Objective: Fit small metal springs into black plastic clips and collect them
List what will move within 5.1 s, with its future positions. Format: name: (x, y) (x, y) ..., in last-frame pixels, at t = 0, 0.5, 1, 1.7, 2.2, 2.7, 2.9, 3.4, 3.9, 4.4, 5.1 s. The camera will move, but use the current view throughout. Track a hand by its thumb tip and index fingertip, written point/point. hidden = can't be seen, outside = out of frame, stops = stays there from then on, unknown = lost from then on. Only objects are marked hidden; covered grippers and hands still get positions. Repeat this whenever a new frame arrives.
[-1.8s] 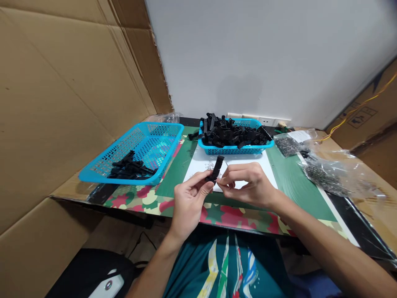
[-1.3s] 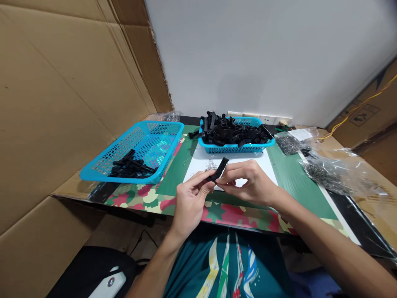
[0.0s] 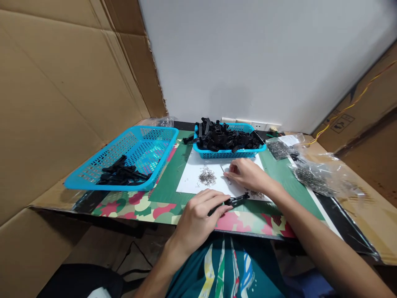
black plastic clip: (234, 201) (224, 191) (215, 193) (215, 193) (214, 191) (215, 192) (215, 192) (216, 175) (206, 112) hidden hidden
thin metal pick tool: (223, 170) (231, 162) (222, 174) (220, 173) (221, 171) (222, 174) (222, 174) (230, 168) (223, 173) (227, 173) (227, 173)
left hand: (228, 205)/(232, 199) (222, 196)/(223, 192) (215, 193)/(218, 191) (217, 193)/(220, 195) (217, 193)/(219, 194) (219, 191)/(221, 192) (219, 191)/(221, 193) (209, 180)/(205, 175) (206, 101)/(204, 106) (215, 106)/(211, 108) (133, 159)/(127, 157)
right hand: (225, 174)/(234, 178) (233, 165)/(232, 166) (220, 177)/(221, 175) (222, 179)/(224, 189) (223, 177)/(224, 186) (225, 178)/(230, 188) (224, 179)/(232, 189) (232, 169)/(228, 170) (227, 169)/(227, 173) (260, 158)/(262, 165) (256, 167)/(254, 171)

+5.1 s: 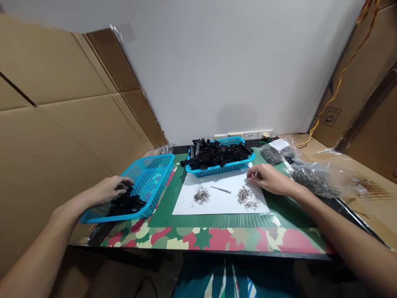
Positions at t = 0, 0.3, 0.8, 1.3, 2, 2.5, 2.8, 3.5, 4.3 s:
black plastic clip: hidden hidden (111, 194) (149, 196) (207, 204) (209, 200) (216, 203) (209, 206) (208, 204)
left hand: (137, 189)/(134, 188) (138, 188)/(132, 190) (134, 175)/(127, 183) (145, 179)/(148, 185) (216, 209)/(213, 186) (213, 206)/(213, 190) (221, 211)/(223, 193) (214, 208)/(223, 211) (211, 207)/(216, 213)
right hand: (249, 179)/(249, 183) (247, 181)/(247, 185) (247, 173)/(249, 177) (239, 181)/(235, 180) (221, 193)/(223, 193) (219, 196)/(222, 195) (220, 196)/(221, 191) (216, 212)/(221, 206) (213, 213)/(215, 213)

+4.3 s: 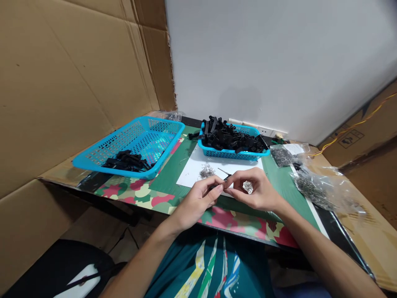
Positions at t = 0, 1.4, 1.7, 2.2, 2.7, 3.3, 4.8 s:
black plastic clip: (221, 182) (218, 178) (216, 179) (220, 189) (222, 190) stops
thin metal pick tool: (225, 172) (225, 172) (225, 172) (225, 172) (225, 172) (225, 172) (235, 172)
left hand: (226, 186)/(225, 193) (222, 183)/(219, 190) (223, 184)/(223, 190) (230, 192)/(230, 183) (231, 196)/(228, 197) (233, 197)/(230, 191) (225, 194)/(227, 185)
right hand: (227, 191)/(226, 192) (225, 190)/(222, 189) (222, 190)/(223, 189) (234, 178)/(238, 180) (232, 186)/(234, 189) (231, 185)/(233, 189) (228, 176)/(233, 176)

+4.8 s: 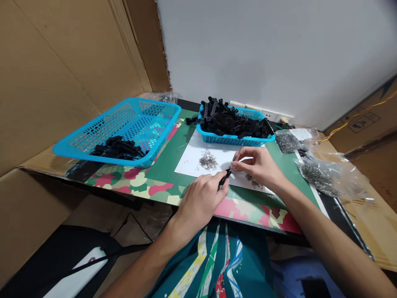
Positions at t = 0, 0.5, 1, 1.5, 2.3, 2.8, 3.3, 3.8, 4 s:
black plastic clip: (224, 179) (225, 180) (223, 178) (223, 169) (224, 170) (223, 166) (220, 172) (221, 169) (221, 168)
left hand: (225, 182)/(227, 173) (227, 183)/(228, 175) (226, 180)/(228, 172) (227, 178)/(229, 180) (228, 179)/(232, 178) (227, 176)/(230, 172) (226, 173)/(225, 181) stops
right hand: (229, 164)/(234, 163) (230, 166)/(233, 171) (230, 164)/(230, 165) (249, 154)/(243, 153) (255, 162)/(255, 163) (252, 161)/(254, 163) (229, 177)/(228, 178) (228, 174)/(227, 175) (229, 172)/(229, 176)

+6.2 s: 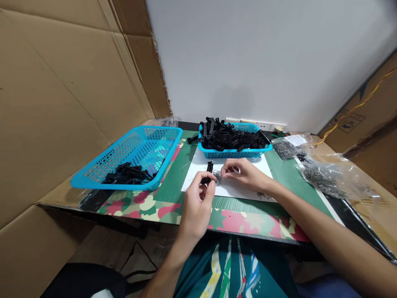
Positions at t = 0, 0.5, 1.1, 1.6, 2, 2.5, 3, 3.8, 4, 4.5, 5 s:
black plastic clip: (208, 172) (208, 173) (209, 173) (210, 173) (210, 173) (211, 174) (212, 172) (216, 172) (218, 174) stops
left hand: (215, 181)/(215, 182) (215, 180)/(215, 183) (215, 181)/(216, 183) (217, 179)/(218, 182) (216, 179)/(217, 183) (218, 180)/(220, 183) (210, 177)/(217, 181) (219, 183)/(218, 164) stops
right hand: (223, 174)/(223, 179) (223, 179)/(222, 184) (224, 178)/(225, 183) (218, 172)/(220, 176) (218, 174)/(215, 174) (220, 178)/(217, 180) (227, 181)/(225, 184) (225, 186)/(226, 194) (225, 189)/(228, 195) (228, 191)/(232, 198) (229, 190)/(233, 198)

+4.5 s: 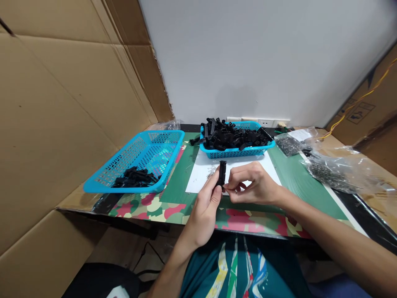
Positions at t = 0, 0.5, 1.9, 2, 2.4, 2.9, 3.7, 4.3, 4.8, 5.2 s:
black plastic clip: (222, 175) (222, 175) (223, 179) (220, 180) (229, 181) (237, 187) (229, 189) (230, 190) (231, 185) hidden
thin metal pick tool: hidden hidden hidden hidden (239, 164) (240, 166) (233, 170) (233, 172) (237, 167) (233, 162)
left hand: (223, 185)/(224, 164) (223, 185)/(222, 166) (216, 180)/(218, 167) (220, 181)/(217, 169) (225, 185)/(222, 186) (231, 191)/(232, 193) (229, 190)/(230, 194) (231, 191)/(232, 196) (230, 187)/(231, 191) unknown
right hand: (231, 190)/(235, 197) (232, 189)/(236, 196) (227, 181)/(220, 183) (228, 180)/(223, 183) (241, 168)/(239, 165) (249, 164)/(247, 167) (231, 179)/(234, 180) (232, 180)/(236, 184) (234, 178)/(235, 181) (239, 169)/(235, 169)

